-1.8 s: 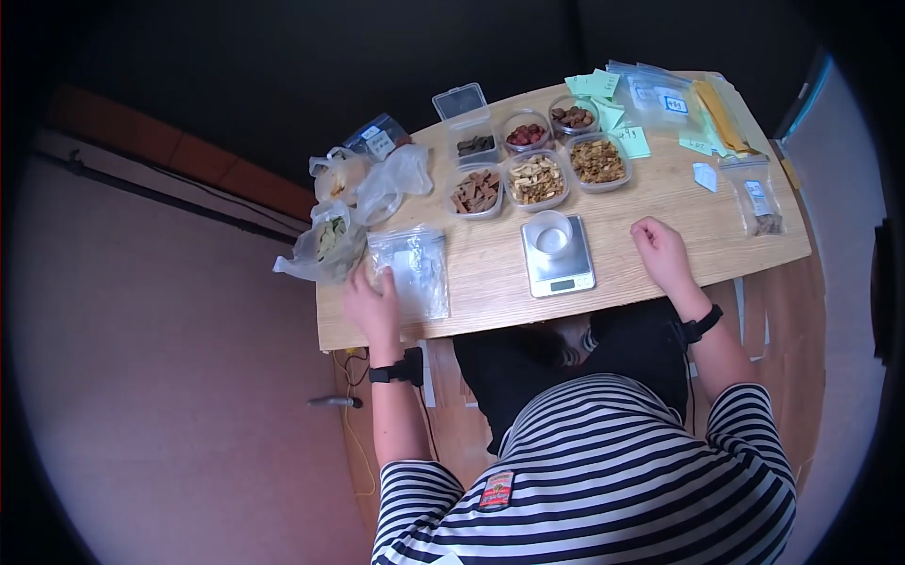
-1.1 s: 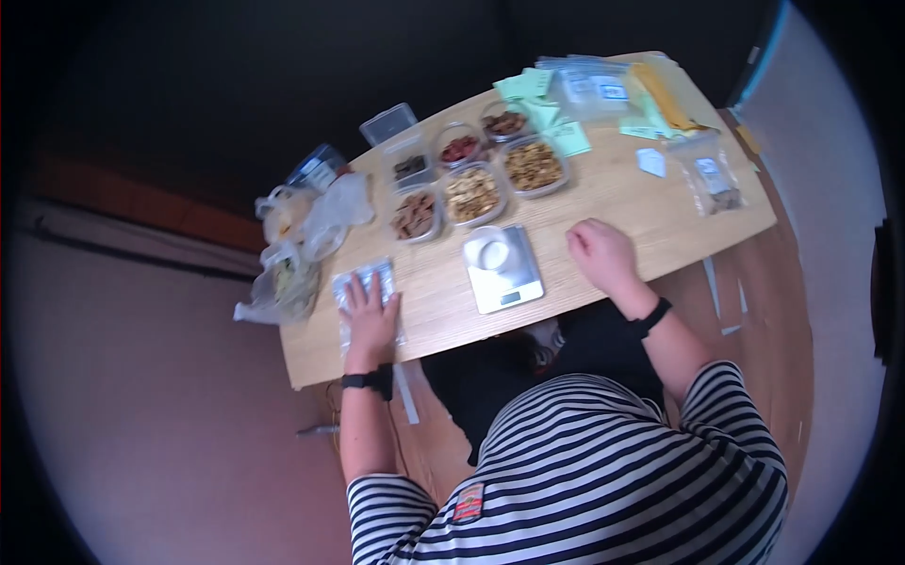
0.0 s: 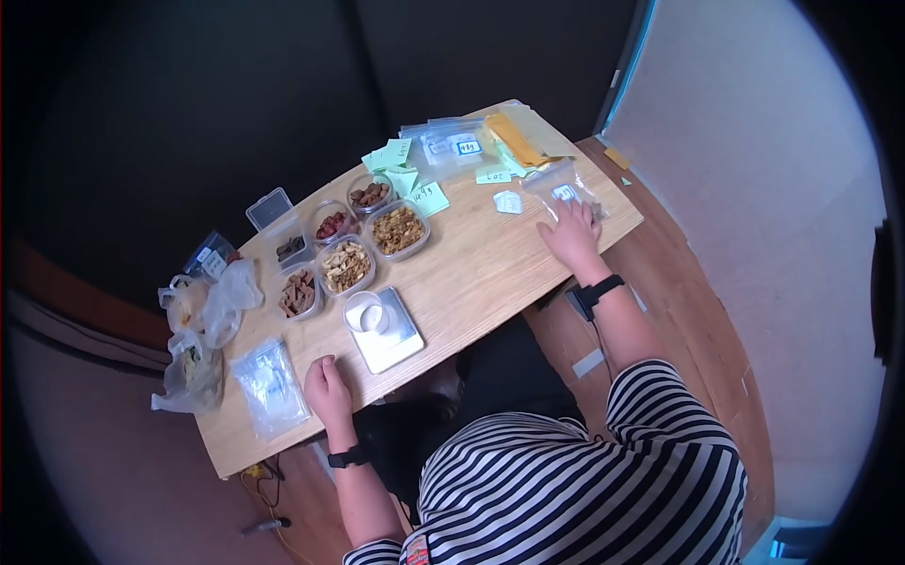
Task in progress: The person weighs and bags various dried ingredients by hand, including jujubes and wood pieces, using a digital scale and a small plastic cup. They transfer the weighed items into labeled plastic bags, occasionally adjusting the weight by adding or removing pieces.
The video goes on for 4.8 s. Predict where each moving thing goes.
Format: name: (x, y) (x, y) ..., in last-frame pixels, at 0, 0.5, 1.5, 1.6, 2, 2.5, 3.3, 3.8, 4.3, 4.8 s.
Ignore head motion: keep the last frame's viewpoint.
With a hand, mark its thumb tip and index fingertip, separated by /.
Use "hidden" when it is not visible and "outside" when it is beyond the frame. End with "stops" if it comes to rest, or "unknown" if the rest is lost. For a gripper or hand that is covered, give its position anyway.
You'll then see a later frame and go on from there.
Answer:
clear zip bag labeled 20.5g: (563, 195) (532, 250) (454, 284) (463, 293) (470, 300) (469, 302) (424, 344) (427, 355) (425, 362) (430, 365)
right hand: (543, 224)/(559, 202) (513, 289)/(528, 264) (455, 257)/(441, 241) (462, 256)/(452, 251) (479, 261)/(478, 259) (485, 264)/(488, 259) (480, 310)/(470, 309) (457, 306)/(440, 325) (448, 327)/(424, 343) (429, 365)/(428, 360)

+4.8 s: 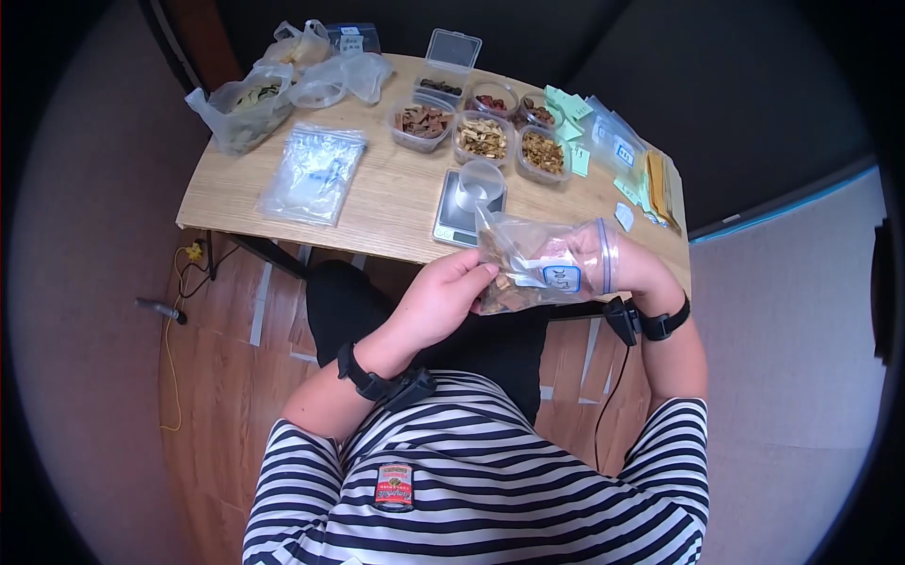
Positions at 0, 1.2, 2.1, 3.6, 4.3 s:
clear zip bag labeled 20.5g: (544, 263) (549, 253) (539, 233) (375, 141) (365, 168)
brown bark piece: hidden hidden hidden (462, 93) (427, 103)
left hand: (493, 268)/(507, 277) (497, 286)/(511, 256) (482, 255)/(488, 227) (342, 181)/(360, 169) (340, 186)/(360, 171)
right hand: (544, 262)/(529, 261) (549, 275)/(539, 267) (538, 263)/(532, 242) (478, 93)/(500, 103) (423, 99)/(430, 99)

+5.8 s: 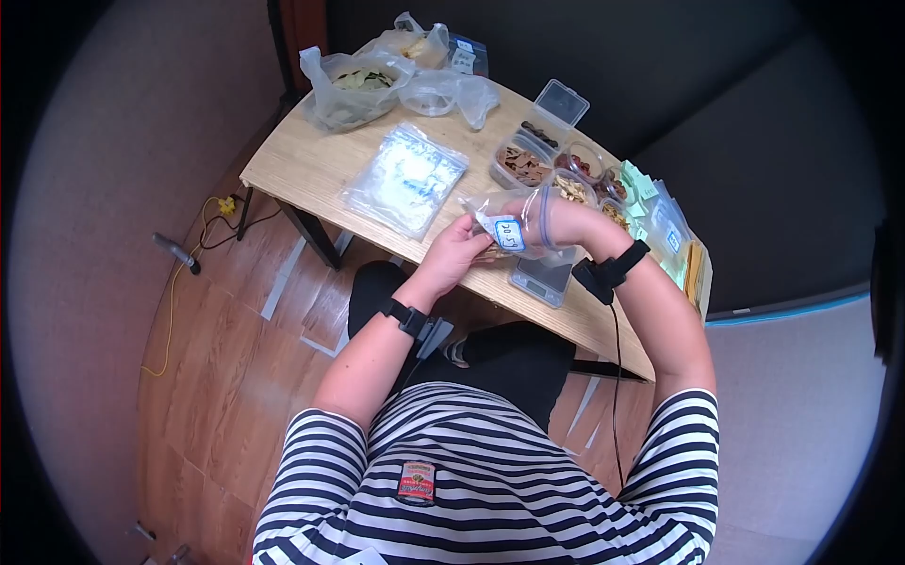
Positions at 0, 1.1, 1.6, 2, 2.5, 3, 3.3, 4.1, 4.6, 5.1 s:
clear zip bag labeled 20.5g: (509, 226) (504, 191) (485, 188) (477, 190) (516, 214) (572, 225) (593, 230) (600, 244) (595, 257) (587, 255)
left hand: (491, 233)/(498, 215) (454, 213)/(467, 201) (442, 211)/(461, 199) (438, 213)/(457, 197) (453, 211)/(477, 205) (507, 225)/(520, 222) (558, 279)/(555, 221) (554, 289)/(546, 233) (574, 295)/(570, 246) (569, 295)/(570, 254)
right hand: (504, 241)/(502, 230) (551, 187)/(550, 195) (552, 164)/(552, 172) (567, 158)/(557, 155) (562, 261)/(557, 264) (622, 262)/(609, 267) (639, 269)/(625, 273) (658, 283)/(639, 284) (618, 293)/(601, 282) (598, 280)/(588, 282)

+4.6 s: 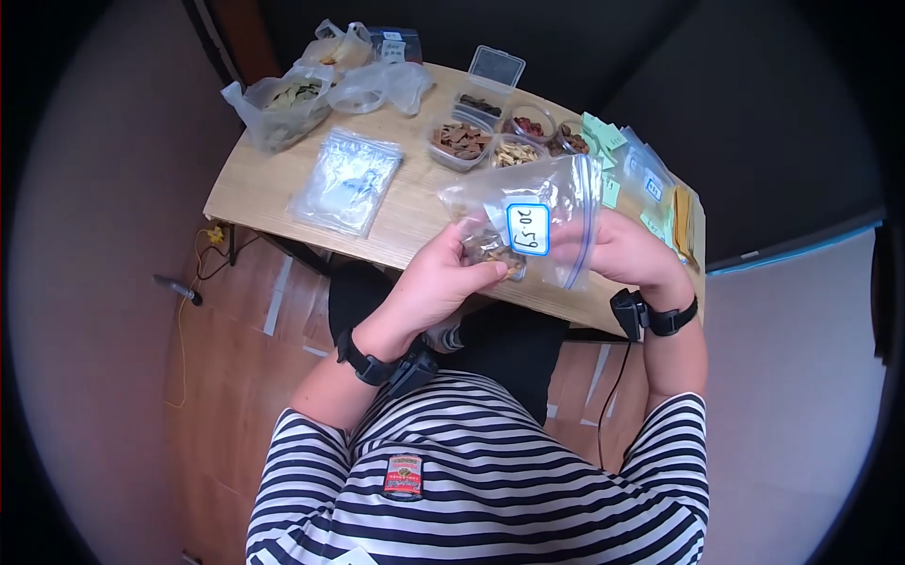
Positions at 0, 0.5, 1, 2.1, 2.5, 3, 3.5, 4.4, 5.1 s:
clear zip bag labeled 20.5g: (523, 219) (512, 219) (512, 226) (498, 206) (481, 199) (399, 197) (395, 206) (410, 265) (431, 142)
left hand: (503, 265)/(498, 213) (495, 266)/(496, 221) (497, 261)/(496, 216) (465, 231)/(476, 202) (419, 202)/(453, 189) (370, 209)/(399, 190) (357, 207)/(391, 193) (379, 219)/(395, 225) (377, 140)/(410, 131)
right hand: (555, 255)/(538, 245) (528, 244)/(523, 248) (517, 254)/(507, 247) (515, 217)/(502, 213) (501, 206)/(494, 210) (493, 137)/(494, 147) (473, 175)/(470, 160) (474, 343)/(468, 324) (577, 250)/(580, 234)

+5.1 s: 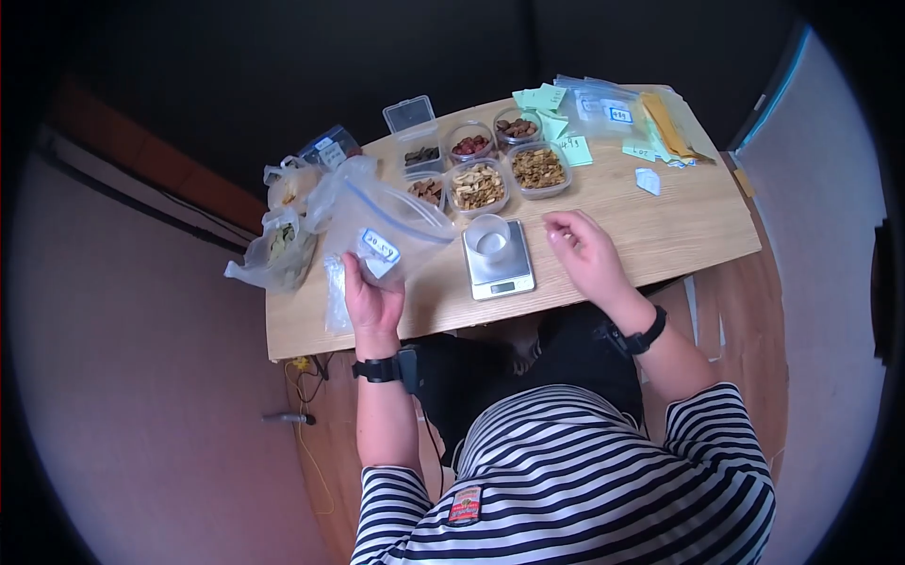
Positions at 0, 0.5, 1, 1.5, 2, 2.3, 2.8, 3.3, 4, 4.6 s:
clear zip bag labeled 20.5g: (382, 229) (461, 148) (490, 133) (508, 135) (516, 137) (529, 135) (519, 133) (524, 126) (535, 121) (540, 125)
left hand: (342, 255)/(361, 232) (412, 147)/(431, 142) (452, 119)/(468, 126) (478, 121)/(484, 132) (485, 121)/(485, 135) (495, 118)/(493, 131) (487, 140)/(483, 139) (481, 127)/(481, 132) (494, 106)/(493, 109) (511, 122)/(508, 129)
right hand: (549, 241)/(546, 224) (580, 229)/(580, 232) (580, 229)/(582, 234) (580, 230)/(582, 235) (581, 206)/(580, 204) (564, 138)/(574, 117) (558, 132)/(557, 132) (567, 134)/(564, 136) stops

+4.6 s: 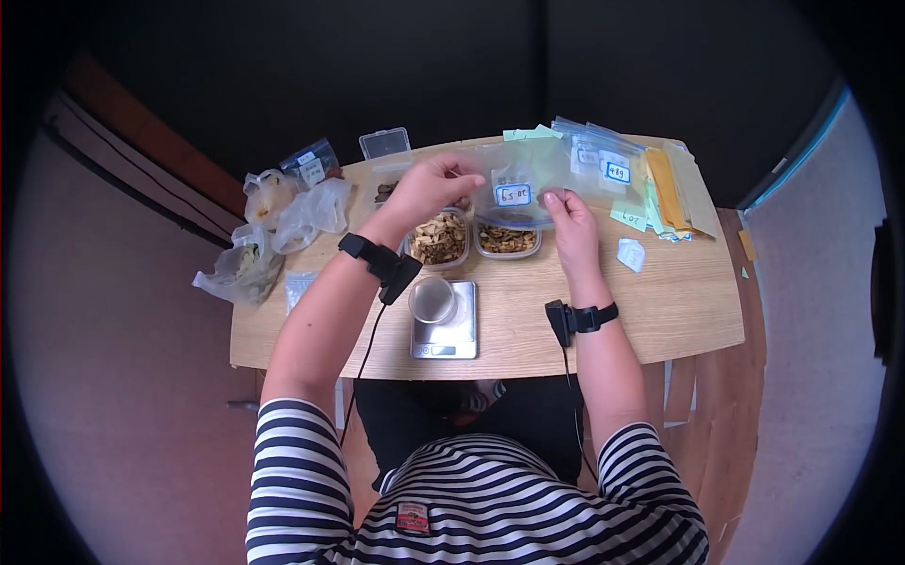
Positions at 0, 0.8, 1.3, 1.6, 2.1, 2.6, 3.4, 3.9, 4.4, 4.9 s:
clear zip bag labeled 20.5g: (515, 184) (520, 177) (523, 174) (523, 173) (527, 178) (518, 164) (506, 168) (472, 136) (249, 254) (305, 314)
left hand: (479, 180)/(477, 184) (486, 204)/(483, 200) (491, 208)/(488, 201) (488, 209)/(484, 204) (499, 188)/(491, 186) (489, 153)/(488, 154) (478, 138)/(471, 142) (414, 113)/(424, 125) (219, 294)/(229, 271) (281, 361)/(287, 352)

